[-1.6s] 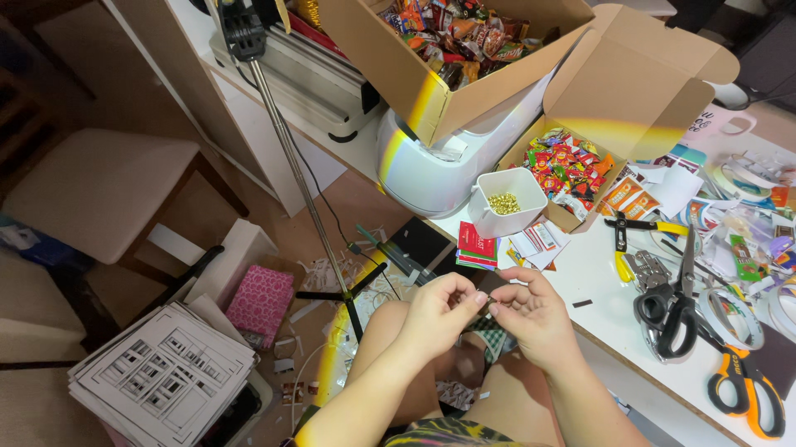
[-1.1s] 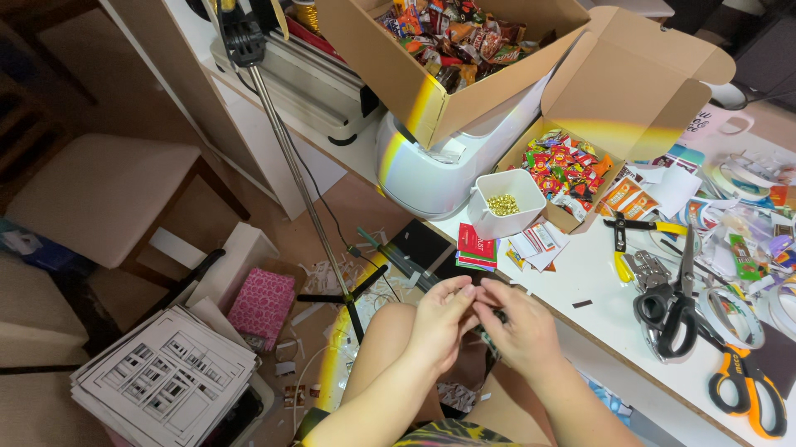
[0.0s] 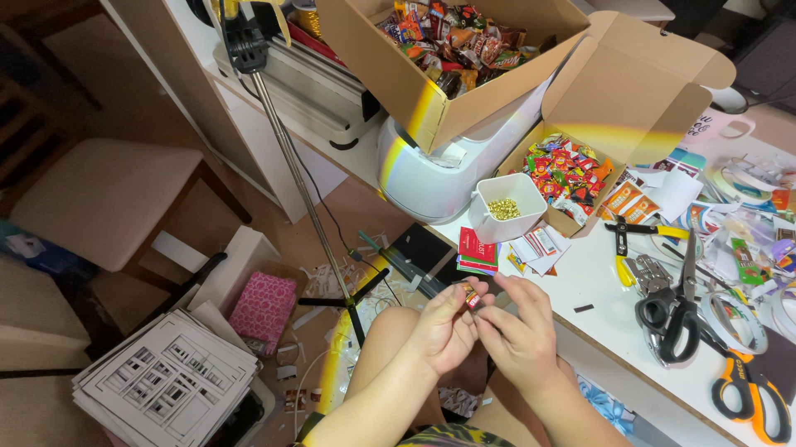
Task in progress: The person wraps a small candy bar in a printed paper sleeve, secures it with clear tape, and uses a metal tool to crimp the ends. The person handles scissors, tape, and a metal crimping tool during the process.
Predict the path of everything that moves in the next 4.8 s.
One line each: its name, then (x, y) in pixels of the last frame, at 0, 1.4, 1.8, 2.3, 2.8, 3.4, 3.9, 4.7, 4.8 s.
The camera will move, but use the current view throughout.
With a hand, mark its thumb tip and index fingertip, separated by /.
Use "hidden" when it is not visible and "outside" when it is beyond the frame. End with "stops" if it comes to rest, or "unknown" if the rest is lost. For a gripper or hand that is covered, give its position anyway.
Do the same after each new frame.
small brown printed candy wrapper: (470, 297) (475, 293) (493, 296) (486, 306) (485, 305) (454, 318) hidden hidden hidden
small black adhesive strip: (583, 308) (583, 308) (583, 308) (583, 308) (583, 308) (577, 308) (533, 336) (509, 328) (508, 327)
left hand: (461, 288)/(473, 283) (481, 304)/(478, 293) (478, 301)/(482, 287) (471, 299)/(467, 302) (466, 298)/(475, 293) (459, 296)/(460, 286) (514, 328)/(519, 323) (504, 331)/(507, 323) (505, 332)/(507, 321)
right hand: (481, 312)/(482, 312) (468, 341)/(474, 315) (500, 305)/(486, 297) (490, 314)/(478, 315) (494, 319)/(486, 314) (560, 318)/(577, 297) (541, 340)/(542, 332) (511, 339)/(509, 328) (513, 339)/(510, 327)

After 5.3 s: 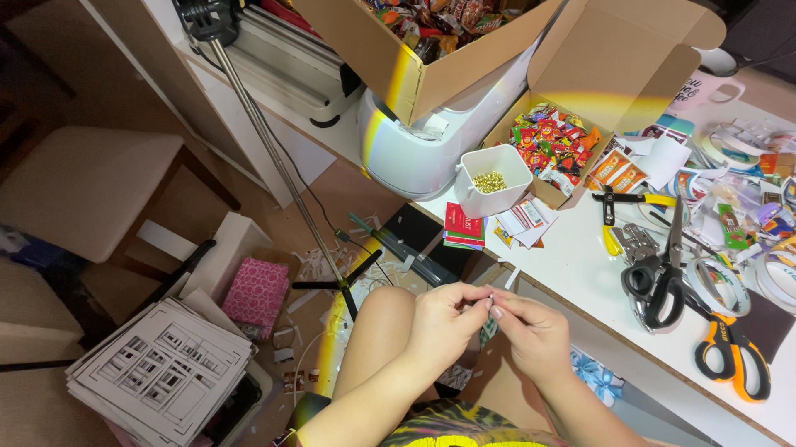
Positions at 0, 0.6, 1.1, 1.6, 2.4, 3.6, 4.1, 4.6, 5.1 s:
small black adhesive strip: (491, 298) (485, 288) (486, 291) (484, 292) (483, 297) (477, 289) (474, 293) (481, 299) (484, 299)
left hand: (486, 303)/(492, 293) (485, 295)/(481, 287) (484, 298)/(486, 295) (482, 299)/(486, 299) (478, 306)/(478, 309) (476, 297)/(479, 296) (474, 301)/(473, 305) (480, 301)/(479, 304) (482, 299)/(485, 300)

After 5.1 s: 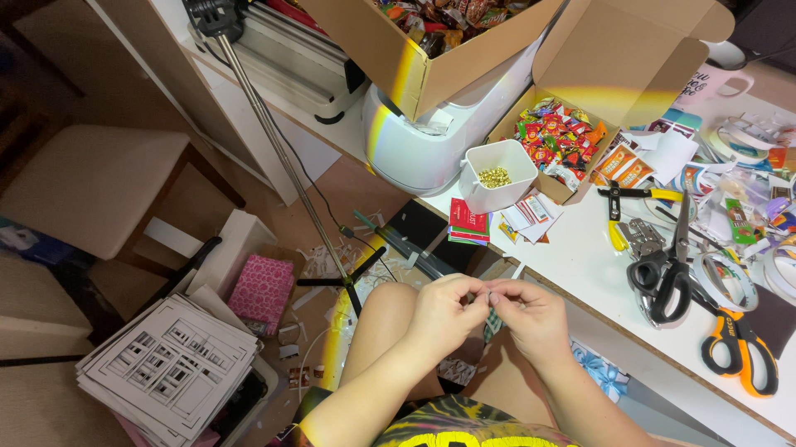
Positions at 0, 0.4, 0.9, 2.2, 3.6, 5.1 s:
small black adhesive strip: (489, 293) (488, 290) (487, 292) (486, 295) (506, 281) hidden
left hand: (486, 294)/(489, 295) (483, 294)/(486, 294) (482, 294)/(485, 297) (479, 297)/(480, 301) (447, 279)/(451, 277) (442, 288)/(440, 266)
right hand: (488, 295)/(489, 290) (496, 295)/(491, 292) (496, 298)/(493, 294) (496, 297)/(491, 298) (523, 282)/(521, 277) (452, 307)/(456, 305)

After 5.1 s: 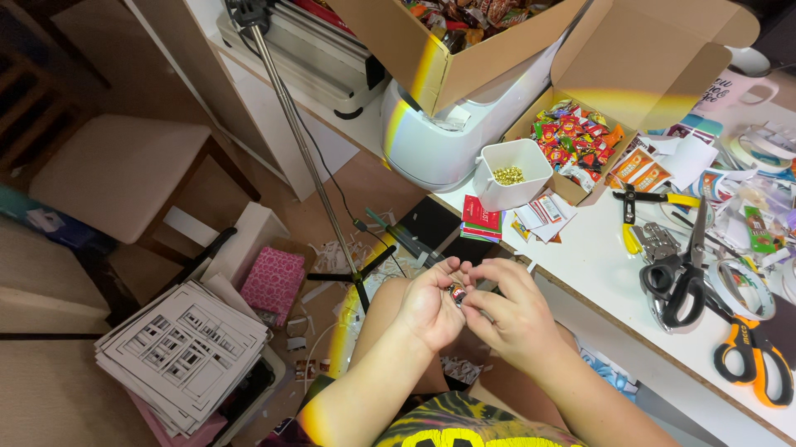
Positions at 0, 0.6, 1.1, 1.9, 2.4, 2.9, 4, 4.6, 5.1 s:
small brown printed candy wrapper: (455, 292) (454, 288) (458, 293) (454, 283) (499, 289) (496, 297) (529, 305) (566, 329) (547, 302)
left hand: (453, 285)/(453, 263) (449, 280)/(446, 259) (456, 281)/(456, 263) (448, 280)/(444, 260) (487, 299)/(487, 281) (487, 303)/(480, 294) (512, 309)/(509, 304) (558, 342)/(577, 320) (543, 311)/(553, 291)
right hand: (465, 302)/(468, 300) (463, 300)/(465, 295) (470, 306)/(480, 296) (464, 309)/(460, 295) (499, 298)/(491, 297) (493, 310)/(482, 307) (548, 307)/(543, 300) (632, 263)/(627, 251) (684, 234)/(675, 226)

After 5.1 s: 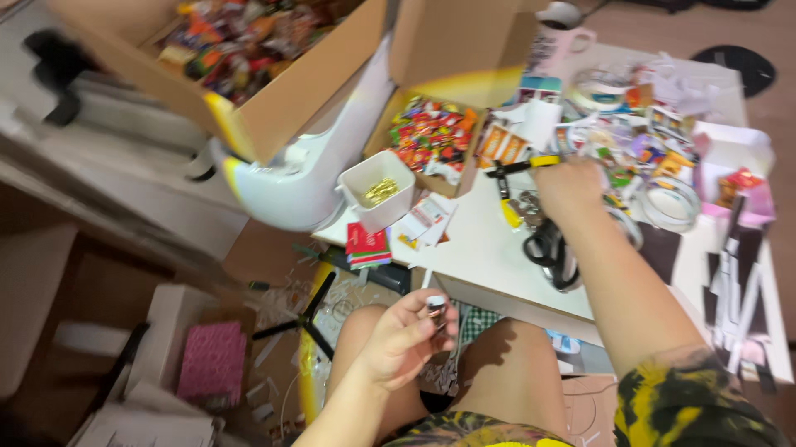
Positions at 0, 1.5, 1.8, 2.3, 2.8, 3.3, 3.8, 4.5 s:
small brown printed candy wrapper: (437, 314) (403, 359) (385, 368) (337, 363) (338, 370) (343, 374) (346, 365) (341, 358)
long metal tweezers: hidden (530, 246) (475, 370) (389, 420) (350, 431) (410, 392) (369, 422) (341, 425)
left hand: (434, 326)/(441, 300) (398, 378)/(404, 344) (370, 365)/(379, 350) (320, 367)/(326, 353) (347, 388)/(330, 363) (349, 398)/(342, 363) (359, 377)/(340, 368) (355, 369)/(333, 368)
right hand: (550, 193)/(543, 187) (509, 266)/(467, 272) (443, 395)/(440, 344) (362, 424)/(350, 396) (323, 415)/(316, 402) (382, 399)/(376, 378) (348, 421)/(343, 403) (322, 423)/(316, 414)

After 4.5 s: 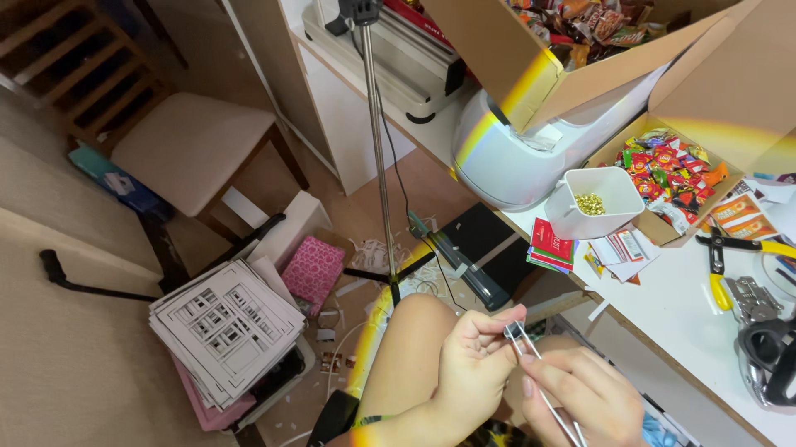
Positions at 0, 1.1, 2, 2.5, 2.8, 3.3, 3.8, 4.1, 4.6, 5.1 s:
small brown printed candy wrapper: (512, 330) (513, 326) (512, 324) (510, 321) (510, 322) (501, 313) (507, 319) (506, 325) (535, 354) (539, 358)
long metal tweezers: (547, 387) (592, 389) (581, 389) (570, 386) (571, 386) (658, 378) (742, 287) (714, 284) stops
left hand: (523, 347)/(501, 335) (524, 341)/(508, 326) (522, 336)/(509, 322) (514, 335)/(506, 321) (515, 332)/(507, 319) (512, 324)/(505, 309) (502, 310)/(518, 302) (497, 317)/(500, 313) (525, 352)/(536, 344) (525, 357)/(539, 346)
right hand: (529, 376)/(521, 365) (550, 362)/(543, 355) (546, 363)/(546, 344) (533, 351)/(528, 343) (536, 349)/(529, 343) (617, 337)/(626, 326) (749, 300)/(755, 296) (750, 307)/(746, 282) (535, 380)/(533, 333) (536, 368)/(540, 350)

